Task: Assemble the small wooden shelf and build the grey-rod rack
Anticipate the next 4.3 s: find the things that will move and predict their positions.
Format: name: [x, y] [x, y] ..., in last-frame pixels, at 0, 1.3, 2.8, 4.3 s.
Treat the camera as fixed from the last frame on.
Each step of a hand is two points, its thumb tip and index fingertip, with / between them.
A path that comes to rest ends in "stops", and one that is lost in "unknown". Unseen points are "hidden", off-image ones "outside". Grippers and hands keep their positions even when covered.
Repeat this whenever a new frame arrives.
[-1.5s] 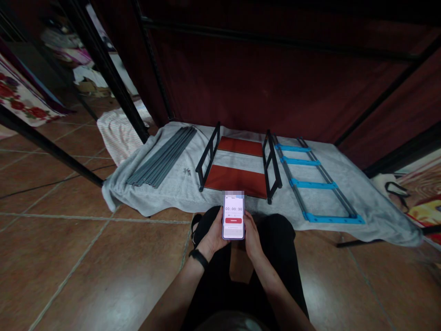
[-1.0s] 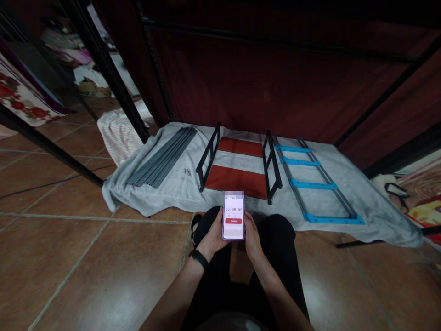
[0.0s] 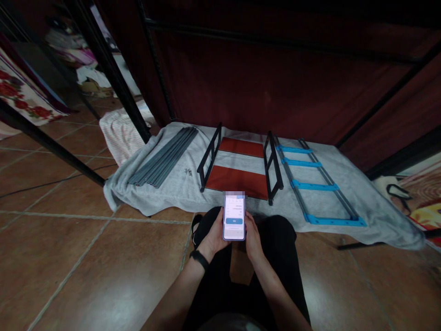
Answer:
smartphone with timer screen: [234, 217] [235, 217] [235, 216] [239, 230]
left hand: [226, 209]/[241, 213] [226, 209]/[241, 213] [227, 208]/[242, 212] [231, 221]/[243, 223]
right hand: [245, 218]/[242, 211] [242, 221]/[243, 211] [243, 214]/[243, 210] [245, 231]/[244, 222]

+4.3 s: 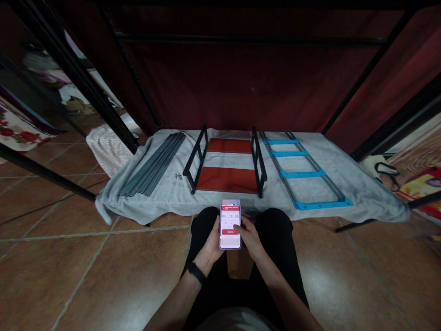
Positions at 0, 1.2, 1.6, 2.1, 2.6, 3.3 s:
smartphone with timer screen: [230, 225] [231, 225] [231, 224] [231, 225] [230, 224] [265, 205]
left hand: [222, 218]/[235, 218] [223, 217]/[235, 217] [223, 217]/[235, 217] [222, 217]/[235, 217] [220, 216]/[235, 217] [251, 195]/[262, 198]
right hand: [234, 225]/[233, 217] [225, 209]/[234, 204] [231, 207]/[235, 204] [228, 209]/[234, 204] [245, 221]/[240, 221] [277, 204]/[273, 203]

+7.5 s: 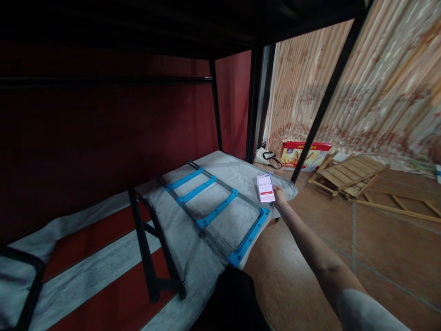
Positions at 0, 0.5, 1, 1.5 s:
smartphone with timer screen: [265, 188] [263, 194] [260, 200] [260, 200]

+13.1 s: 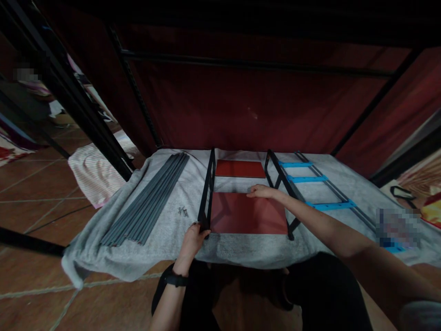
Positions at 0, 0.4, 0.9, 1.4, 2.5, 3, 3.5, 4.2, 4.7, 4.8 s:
red-brown wooden shelf board: [248, 213] [250, 217] [250, 217] [251, 217] [255, 220] stops
right hand: [247, 196]/[253, 199] [256, 204]/[257, 202] [262, 207]/[257, 200] [278, 209]/[265, 199] [284, 213]/[276, 208] stops

